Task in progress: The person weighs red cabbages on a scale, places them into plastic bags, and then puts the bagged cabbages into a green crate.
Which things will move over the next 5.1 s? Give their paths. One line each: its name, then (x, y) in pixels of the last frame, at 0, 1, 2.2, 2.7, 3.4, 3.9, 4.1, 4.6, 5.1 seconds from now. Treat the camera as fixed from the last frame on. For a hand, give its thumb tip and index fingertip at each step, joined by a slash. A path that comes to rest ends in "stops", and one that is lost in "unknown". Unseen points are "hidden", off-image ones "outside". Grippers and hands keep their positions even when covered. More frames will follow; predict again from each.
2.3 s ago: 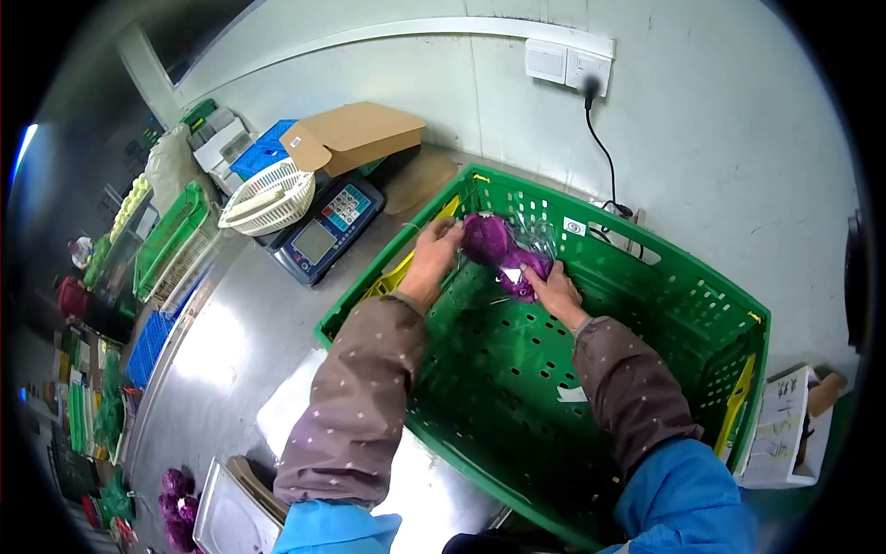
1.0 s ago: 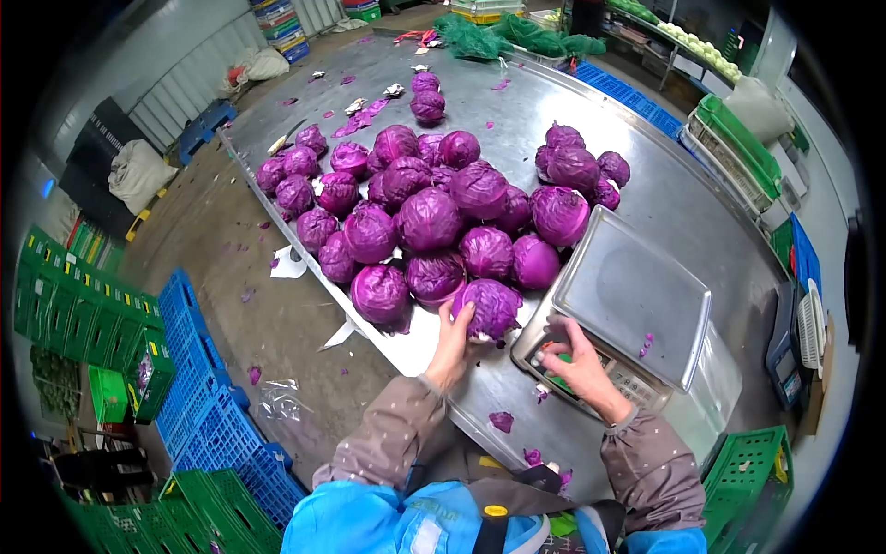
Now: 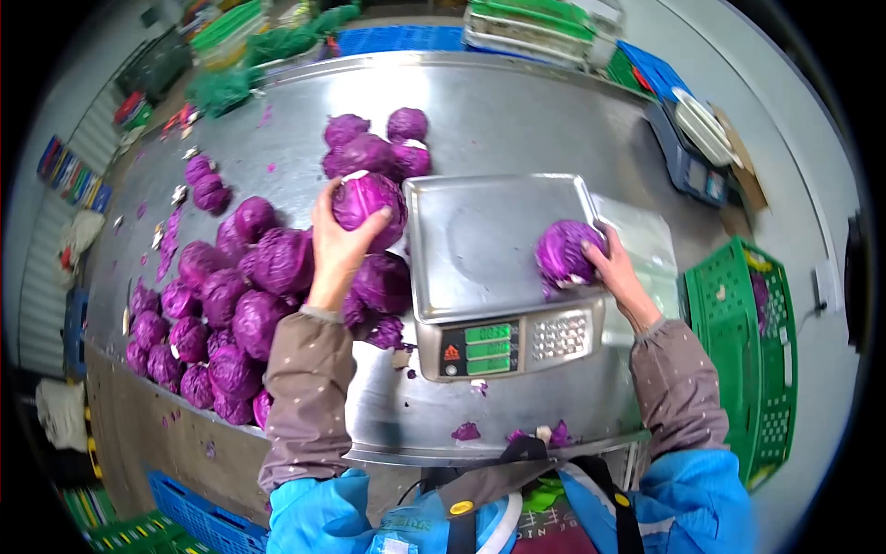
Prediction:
small red cabbage: (569, 253) (573, 263) (685, 422) (676, 383) (639, 401) (651, 383) (658, 357) stops
large red cabbage: (368, 209) (512, 247) (512, 247) (512, 247) (512, 247) (512, 247) (512, 247) (516, 246) (666, 454)
clear plastic bag: hidden hidden (649, 302) (683, 364) (637, 372) (642, 397) (657, 400) (628, 454) (663, 385)
left hand: (384, 212)/(341, 185) (413, 240)/(413, 223) (661, 296)/(662, 291) (688, 408)/(695, 397) (599, 414)/(611, 392) (636, 428)/(645, 416) (627, 425)/(632, 412) (621, 436)/(619, 430) (644, 423)/(633, 423)
right hand: (582, 244)/(593, 222) (590, 245)/(611, 226) (697, 419)/(673, 406) (679, 382)/(688, 361) (658, 391)/(643, 381) (647, 395)/(642, 385) (648, 466)/(644, 447) (532, 272)/(512, 233) (692, 457)/(678, 426)

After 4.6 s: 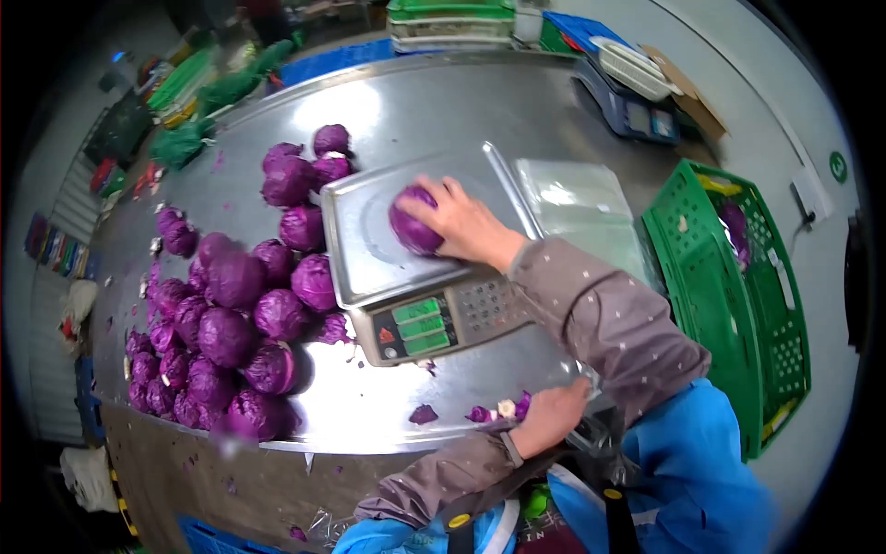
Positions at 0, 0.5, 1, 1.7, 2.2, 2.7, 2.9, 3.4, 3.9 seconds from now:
large red cabbage: (419, 220) (641, 409) (610, 379) (627, 349) (595, 347) (588, 344) stops
clear plastic bag: (598, 415) (622, 332) (628, 348) (637, 334) (599, 338) (596, 339) (599, 353) stops
left hand: (585, 397)/(581, 390) (603, 377)/(591, 379) (632, 401)/(607, 411) (625, 383)/(602, 393) (581, 400)/(562, 418) (585, 408)/(566, 425) (568, 411)/(568, 428) (558, 419)/(562, 429) (528, 410)/(525, 382)
right hand: (437, 241)/(397, 207) (672, 407)/(649, 375) (615, 388)/(631, 362) (658, 342)/(634, 334) (611, 341)/(618, 330) (603, 337)/(625, 321) (603, 379)/(617, 356) (567, 444)/(576, 434) (651, 460)/(655, 432)

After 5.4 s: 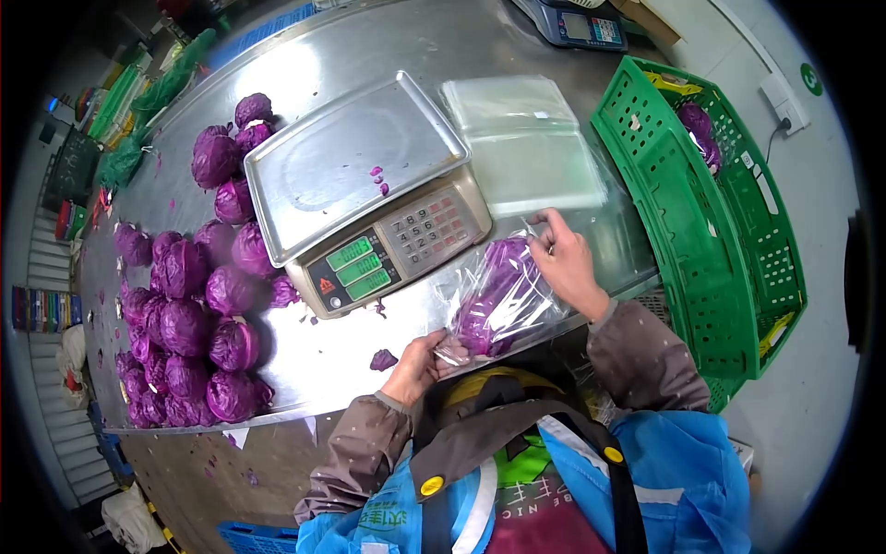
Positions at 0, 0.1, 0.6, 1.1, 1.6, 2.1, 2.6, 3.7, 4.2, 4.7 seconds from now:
small red cabbage: (514, 269) (512, 266) (498, 257) (696, 94) (689, 156) (686, 159) hidden hidden hidden hidden
large red cabbage: (486, 323) (486, 322) (475, 312) (640, 92) (698, 114) (688, 116) hidden hidden hidden hidden
clear plastic bag: (496, 295) (494, 294) (495, 284) (678, 79) (708, 128) (698, 132) hidden hidden hidden hidden
large red cabbage: (186, 325) (186, 325) (186, 325) (186, 325) (186, 325) (186, 325) (186, 325) (264, 213) (337, 158) (337, 158)
red cabbage: (183, 270) (183, 270) (183, 270) (183, 270) (183, 270) (183, 270) (183, 270) (183, 270) (171, 277) (417, 324)
left hand: (441, 330)/(457, 343) (442, 333)/(453, 343) (489, 339)/(464, 283) (627, 58)/(620, 66) (708, 95)/(699, 96) (684, 87)/(682, 81) (398, 274)/(397, 261) (195, 266)/(152, 232) (157, 276)/(148, 264) (388, 350)/(373, 287)
right hand: (528, 247)/(535, 227) (531, 248)/(535, 231) (505, 241)/(491, 225) (721, 119)/(702, 72) (697, 150)/(700, 160) (685, 160)/(690, 179) (662, 61)/(658, 59) (250, 213)/(278, 171) (335, 155)/(366, 119) (442, 292)/(408, 302)

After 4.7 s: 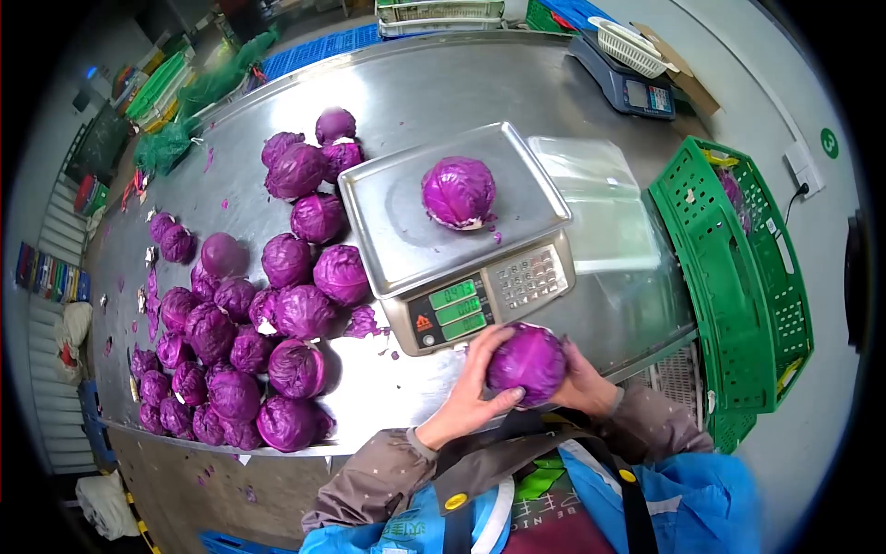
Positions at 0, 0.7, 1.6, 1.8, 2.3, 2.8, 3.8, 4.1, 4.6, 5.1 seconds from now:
large red cabbage: (458, 193) (458, 193) (458, 193) (458, 193) (456, 196) (638, 244) (626, 357) (606, 347) (609, 331) (590, 348)
red cabbage: (526, 366) (664, 403) (639, 321) (653, 335) (552, 372) (595, 356) (669, 323) stops
clear plastic bag: hidden (615, 223) (653, 299) (656, 326) (548, 369) (623, 359) (640, 345) (623, 346) (627, 328) (618, 348)
left hand: (523, 389)/(507, 330) (599, 243)/(606, 235) (668, 326)/(671, 317) (654, 314)/(661, 314) (569, 363)/(583, 356) (605, 306)/(614, 317) (612, 395)/(620, 371) (586, 408)/(582, 404) (607, 401)/(599, 400) (577, 417)/(584, 419)
right hand: (565, 339)/(518, 346) (706, 392)/(658, 372) (678, 318)/(656, 318) (688, 318)/(679, 307) (450, 204)/(466, 158) (697, 233)/(647, 215) (663, 356)/(635, 355) (644, 336)/(612, 338) (614, 337)/(637, 317) (597, 429)/(601, 416)

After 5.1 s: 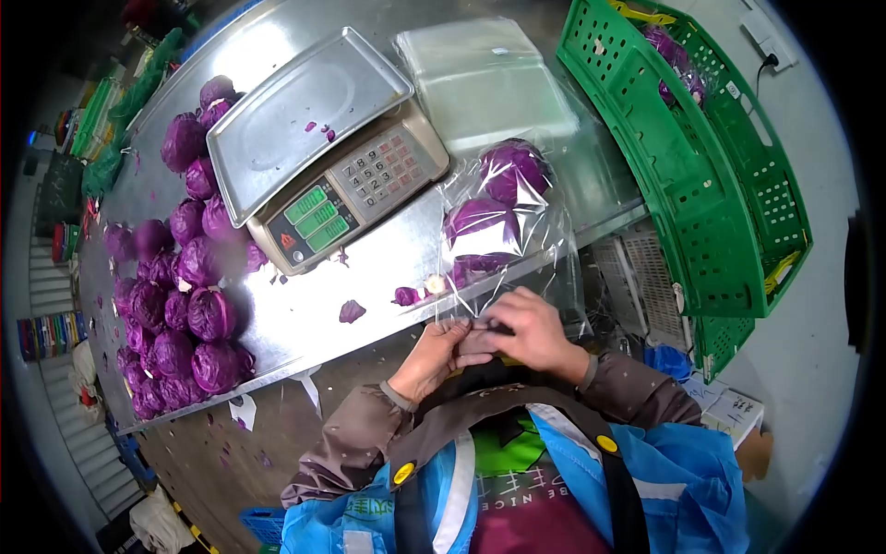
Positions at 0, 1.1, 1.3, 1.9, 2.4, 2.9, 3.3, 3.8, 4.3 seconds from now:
large red cabbage: (482, 234) (482, 234) (476, 206) (400, 248) (416, 281) (424, 281) (415, 273) (523, 46) (637, 39)
red cabbage: (514, 173) (514, 173) (524, 178) (446, 208) (430, 219) (440, 224) (452, 217) (658, 22) (668, 74)
clear plastic bag: (505, 229) (515, 234) (499, 195) (410, 234) (414, 252) (424, 254) (431, 242) (613, 9) (665, 50)
left hand: (465, 320)/(479, 322) (480, 306)/(499, 282) (411, 229)/(433, 207) (320, 230)/(347, 250) (369, 275)/(375, 294) (372, 276)/(374, 269) (408, 292)/(397, 238) outside outside
right hand: (490, 334)/(493, 317) (566, 270)/(549, 260) (570, 181)/(558, 181) (492, 172)/(482, 192) (414, 193)/(436, 165) (462, 190)/(456, 168) (451, 192)/(437, 192) (684, 24)/outside (679, 76)/(670, 85)

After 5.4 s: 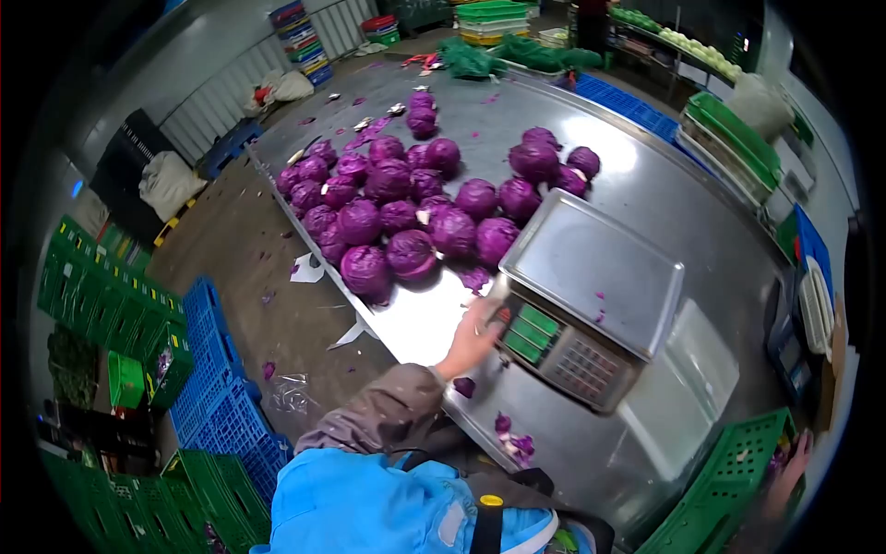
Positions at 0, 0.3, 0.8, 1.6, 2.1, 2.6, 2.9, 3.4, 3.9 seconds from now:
red cabbage with white stem: (365, 270) (366, 268) (357, 268) (368, 276) (394, 281) (595, 279) (597, 270) stops
round red cabbage: (359, 222) (359, 222) (359, 222) (352, 218) (346, 215) (370, 233) (352, 216) (505, 382) (584, 524)
left hand: (495, 328)/(490, 303) (369, 264)/(342, 254) (350, 243)/(330, 205) (363, 242)/(345, 211) (392, 266)/(372, 232) (369, 254)/(376, 217) (344, 210)/(350, 197) (492, 375)/(509, 355) (640, 430)/(645, 427)
right hand: (796, 439)/(797, 430) (592, 304)/(591, 304) (367, 299)/(397, 263) (354, 290)/(394, 264) (399, 301)/(440, 281) (598, 277)/(633, 278) (624, 307)/(660, 306) (525, 399)/(524, 385) (605, 540)/(585, 510)

